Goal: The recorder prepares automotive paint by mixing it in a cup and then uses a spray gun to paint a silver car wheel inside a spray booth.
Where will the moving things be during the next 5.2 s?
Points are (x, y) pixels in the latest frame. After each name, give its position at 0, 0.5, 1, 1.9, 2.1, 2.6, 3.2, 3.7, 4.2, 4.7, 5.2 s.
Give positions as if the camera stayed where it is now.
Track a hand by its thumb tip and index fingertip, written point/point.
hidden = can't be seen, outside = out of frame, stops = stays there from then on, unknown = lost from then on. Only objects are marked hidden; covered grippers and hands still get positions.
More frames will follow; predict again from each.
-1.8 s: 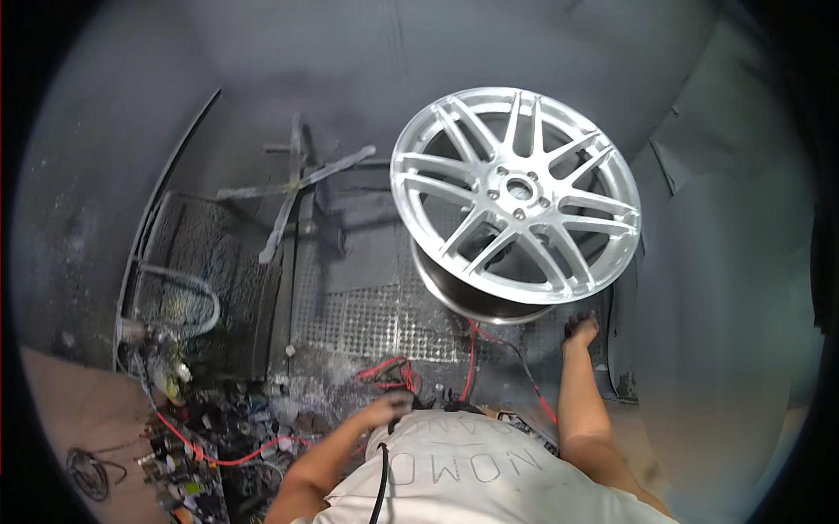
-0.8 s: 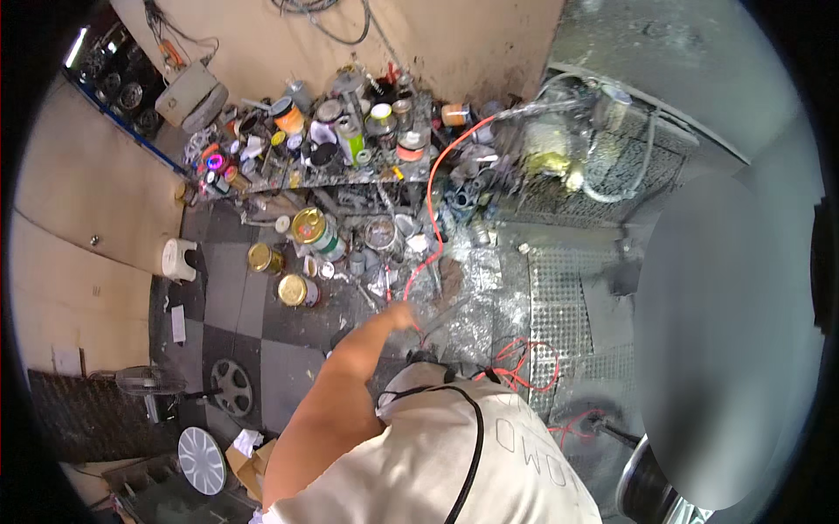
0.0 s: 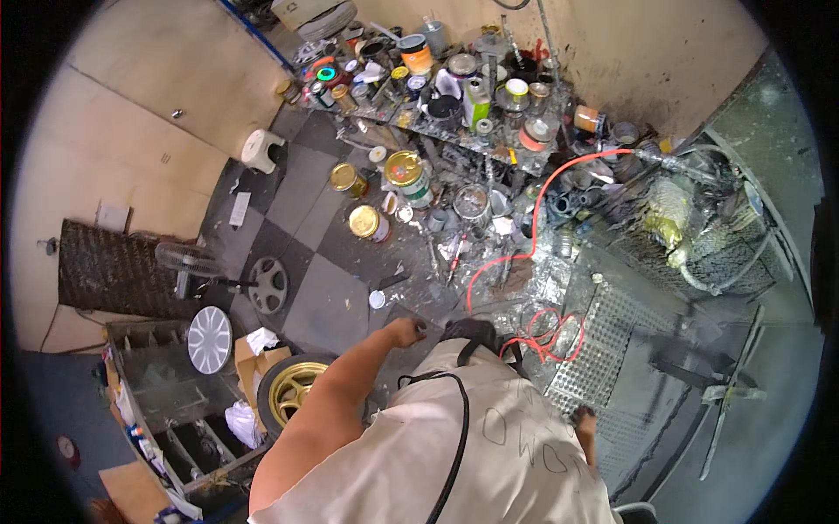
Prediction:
large green and white paint can with gold lid: (409, 177) (409, 177) (409, 177) (413, 189) (410, 187) (408, 180) (406, 200) (435, 232) (442, 144) (425, 72) (418, 30)
left hand: (425, 337)/(422, 328) (407, 330)/(406, 321) (365, 284)/(364, 279) (405, 187)/(395, 185) (408, 181)/(403, 184) (408, 179)/(410, 173) (409, 215)/(411, 212) (443, 229)/(445, 234) (452, 140)/(453, 137) (430, 22)/(424, 42) outside/(426, 17)
right hand: (582, 406)/(582, 404) (570, 360)/(573, 356) (522, 343)/(523, 345) (418, 422)/(428, 427) (412, 423)/(413, 430) (402, 417)/(405, 427) (428, 387)/(432, 387) (488, 309)/(480, 313) (487, 219)/(474, 221) (445, 100)/(445, 110) (417, 28)/(428, 39)

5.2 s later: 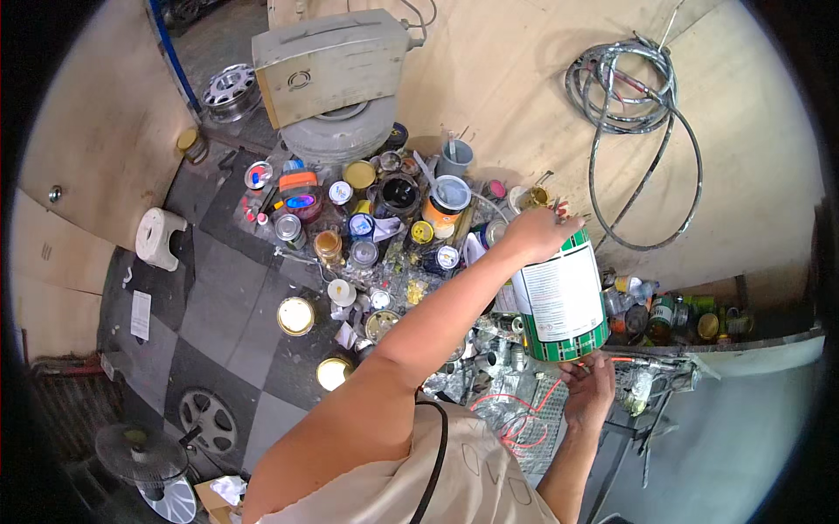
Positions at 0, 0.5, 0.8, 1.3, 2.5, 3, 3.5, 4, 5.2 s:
large green and white paint can with gold lid: (560, 295) (590, 304) (603, 307) (612, 317) (616, 313) (614, 310) (613, 310) (611, 308) (607, 305)
left hand: (581, 223)/(548, 242) (600, 217)/(571, 243) (613, 221)/(590, 249) (617, 224)/(600, 255) (614, 215)/(601, 249) (610, 211)/(595, 250) (607, 213)/(599, 246) (602, 211)/(599, 242) (597, 209)/(594, 237)
right hand: (605, 359)/(593, 353) (633, 380)/(631, 365) (644, 388)/(645, 372) (652, 403)/(652, 383) (665, 403)/(666, 378) (664, 399)/(667, 374) (661, 396)/(667, 372) (656, 397)/(664, 369) (654, 395)/(662, 365)

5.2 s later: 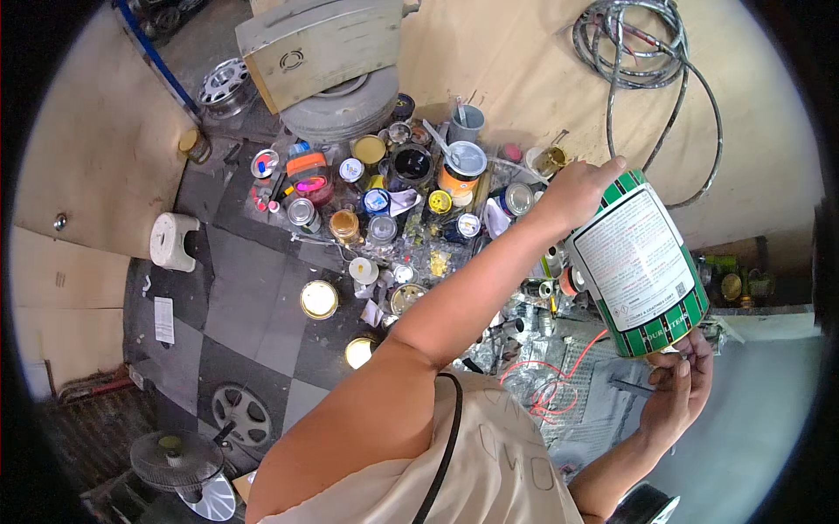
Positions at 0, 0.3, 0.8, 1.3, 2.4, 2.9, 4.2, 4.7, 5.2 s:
large green and white paint can with gold lid: (637, 266) (637, 265) (632, 264) (625, 266) (624, 268) (550, 319) (419, 303) stops
left hand: (620, 165)/(617, 195) (616, 166)/(619, 192) (610, 158)/(608, 200) (603, 164)/(610, 187) (609, 168)/(611, 196) (585, 305)/(568, 292) (434, 323)/(427, 312) (481, 190)/(436, 163) (476, 171)/(443, 142)
right hand: (688, 361)/(694, 330) (687, 358)/(694, 329) (682, 358)/(691, 326) (668, 361)/(679, 330) (661, 368)/(673, 335) (556, 384)/(549, 377) (485, 468)/(485, 463) (488, 447)/(490, 443) (461, 467)/(460, 470)

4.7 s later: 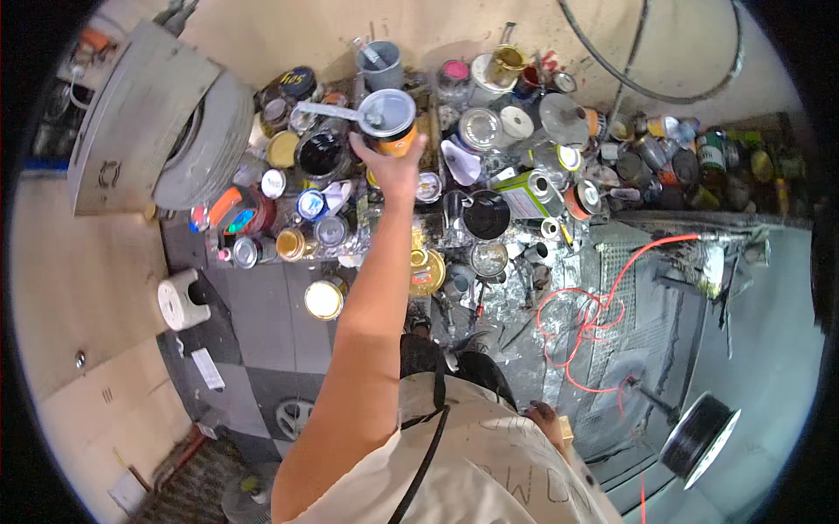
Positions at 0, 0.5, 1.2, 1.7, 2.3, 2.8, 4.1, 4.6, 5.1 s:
orange and black paint mixing cup: (389, 123) (395, 120) (522, 350) (534, 463) (573, 483) (574, 481) (564, 485) (556, 481) (553, 479)
flat metal stirring stick: (336, 111) (338, 98) (513, 325) (572, 482) (609, 518) (606, 523) outside (588, 516) (586, 522)
left hand: (424, 140)/(358, 131) (412, 117)/(358, 101) (512, 367)/(504, 305) (519, 467)/(534, 437) (547, 485)/(583, 456) (548, 480)/(585, 455) (536, 485)/(575, 460) (528, 482)/(566, 457) (525, 479)/(563, 454)
right hand: (529, 410)/(531, 404) (504, 440)/(505, 440) (539, 407)/(551, 383) (538, 475)/(556, 458) (587, 493)/(592, 485) (586, 498)/(588, 490) (568, 507)/(568, 499) (568, 494)/(570, 488) (567, 500)/(567, 492)

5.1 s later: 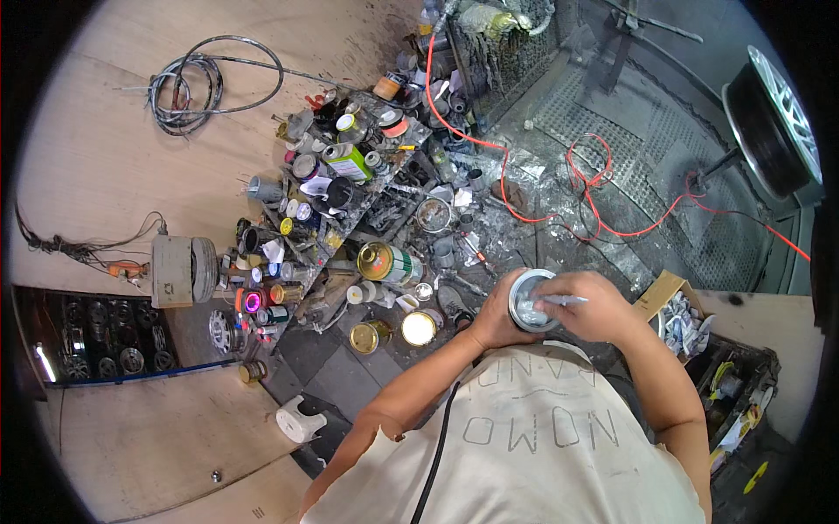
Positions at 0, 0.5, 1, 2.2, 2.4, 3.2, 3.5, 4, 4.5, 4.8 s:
orange and black paint mixing cup: (534, 300) (529, 297) (531, 300) (556, 273) (557, 255) (545, 104) (532, 78) (492, 67) (470, 109) (456, 104)
flat metal stirring stick: (558, 300) (556, 298) (559, 301) (599, 257) (597, 241) (574, 75) (556, 33) (439, 66) (413, 118) (404, 103)
left hand: (538, 334)/(524, 267) (534, 332)/(515, 265) (535, 334)/(519, 266) (557, 309)/(546, 241) (558, 288)/(547, 221) (554, 132)/(531, 81) (545, 106)/(513, 59) (523, 83)/(468, 60) (503, 116)/(442, 111) (486, 117)/(428, 101)
right hand: (544, 303)/(548, 296) (540, 309)/(544, 301) (543, 302)/(546, 294) (582, 261)/(585, 259) (583, 248)/(585, 246) (562, 77)/(562, 78) (545, 36)/(552, 43) outside outside outside

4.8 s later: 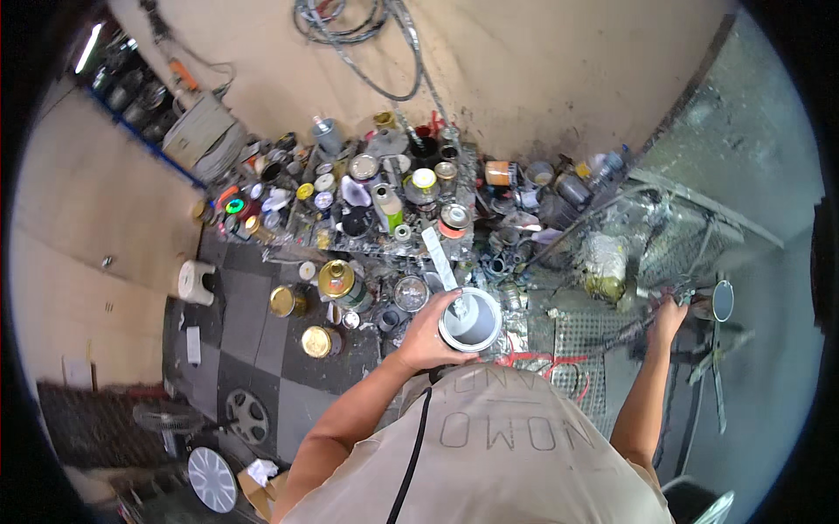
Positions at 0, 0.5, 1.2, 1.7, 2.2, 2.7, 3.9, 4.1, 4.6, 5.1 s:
orange and black paint mixing cup: (469, 320) (518, 324) (577, 389) (584, 416) (541, 401) (444, 322) (312, 161) stops
flat metal stirring stick: (443, 266) (546, 266) (640, 401) (645, 436) (574, 374) (422, 266) (282, 155) (284, 153) stops
metal spray gun with cup and red air hose: (692, 301) (550, 378) (562, 414) (564, 435) (542, 429) (533, 373) (570, 368) (562, 353) (541, 334) (532, 368)
left hand: (472, 354)/(458, 291) (495, 349)/(531, 298) (541, 393)/(605, 390) (552, 418)/(610, 418) (523, 427)/(550, 372) (444, 349)/(440, 298) (328, 167)/(295, 163) (327, 171)/(295, 160) (395, 235)/(393, 220) (459, 242)/(457, 210)
right hand: (667, 295)/(675, 285) (522, 417)/(543, 387) (516, 435)/(538, 408) (517, 452)/(536, 426) (503, 448)/(519, 423) (506, 406)/(522, 383) (537, 389)/(542, 383) (531, 375)/(537, 368) (512, 360)/(517, 352) (494, 389)/(505, 382)

